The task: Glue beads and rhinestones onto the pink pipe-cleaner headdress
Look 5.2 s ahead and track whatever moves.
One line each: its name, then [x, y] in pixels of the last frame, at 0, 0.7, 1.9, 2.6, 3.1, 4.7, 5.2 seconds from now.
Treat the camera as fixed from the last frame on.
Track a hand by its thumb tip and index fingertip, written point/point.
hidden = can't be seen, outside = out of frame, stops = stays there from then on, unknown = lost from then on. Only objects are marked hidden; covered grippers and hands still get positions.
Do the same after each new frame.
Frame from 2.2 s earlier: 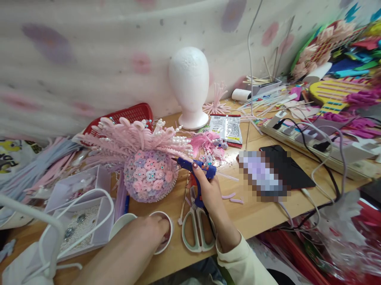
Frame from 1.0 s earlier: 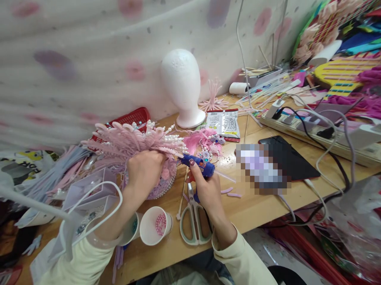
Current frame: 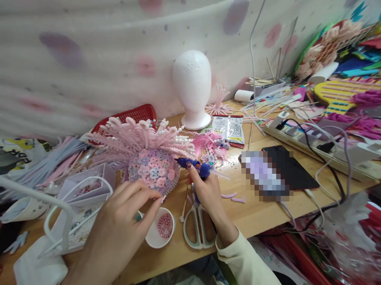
blue hot glue gun: [195, 166] [192, 166] [190, 170] [189, 170] [191, 170] [194, 173] [199, 173]
left hand: [157, 196]/[159, 201] [157, 206]/[161, 210] [163, 214]/[170, 222] [162, 217]/[169, 223] [164, 221]/[171, 226] unknown
right hand: [190, 164]/[188, 176] [186, 165]/[186, 178] [183, 170]/[187, 181] [182, 172]/[189, 184] [185, 170]/[188, 181] [190, 169]/[192, 184] [197, 170]/[195, 184]

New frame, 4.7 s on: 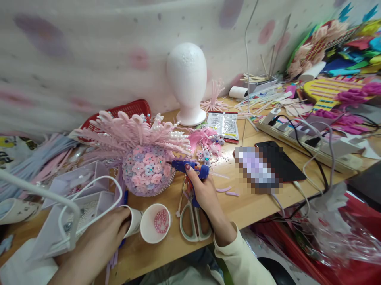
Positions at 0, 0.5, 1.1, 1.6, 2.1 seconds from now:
blue hot glue gun: [190, 169] [195, 169] [201, 168] [204, 169] [206, 168]
right hand: [186, 165]/[188, 180] [193, 166]/[191, 180] [197, 165]/[194, 182] [201, 165]/[195, 181] [203, 166]/[197, 180]

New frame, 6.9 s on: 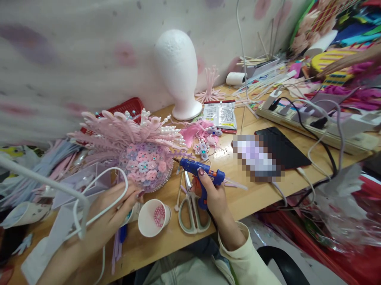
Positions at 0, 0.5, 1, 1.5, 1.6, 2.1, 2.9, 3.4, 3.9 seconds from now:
blue hot glue gun: [201, 170] [202, 169] [201, 170] [190, 172] stops
left hand: [140, 189]/[144, 198] [155, 175]/[158, 175] [162, 164]/[163, 168] [160, 168]/[160, 163] [158, 172]/[159, 166] [148, 186]/[152, 178] [143, 187]/[150, 181] [142, 188]/[149, 181] [134, 186]/[140, 177]
right hand: [199, 168]/[193, 184] [199, 168]/[194, 182] [195, 169]/[195, 186] [186, 171]/[187, 185] stops

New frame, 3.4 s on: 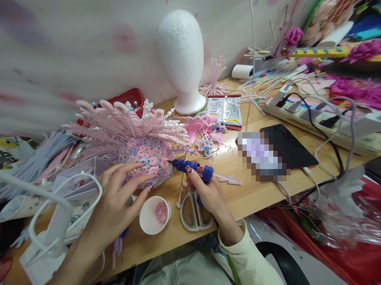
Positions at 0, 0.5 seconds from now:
left hand: [143, 184]/[151, 178] [135, 182]/[141, 174]

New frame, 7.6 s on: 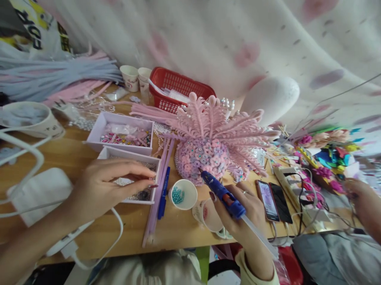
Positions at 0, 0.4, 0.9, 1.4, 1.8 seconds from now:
blue hot glue gun: [223, 195] [221, 193] [226, 199] [268, 224] [264, 223]
small rhinestone: [156, 180] [162, 183] [182, 175] [198, 169] hidden
left hand: [150, 176]/[155, 178] [156, 180]/[161, 184] [179, 171]/[181, 175] [194, 167]/[197, 170] [193, 164]/[192, 160]
right hand: [215, 193]/[221, 203] [213, 192]/[218, 200] [217, 197]/[223, 205] [250, 216]/[254, 224] [247, 218]/[252, 223]

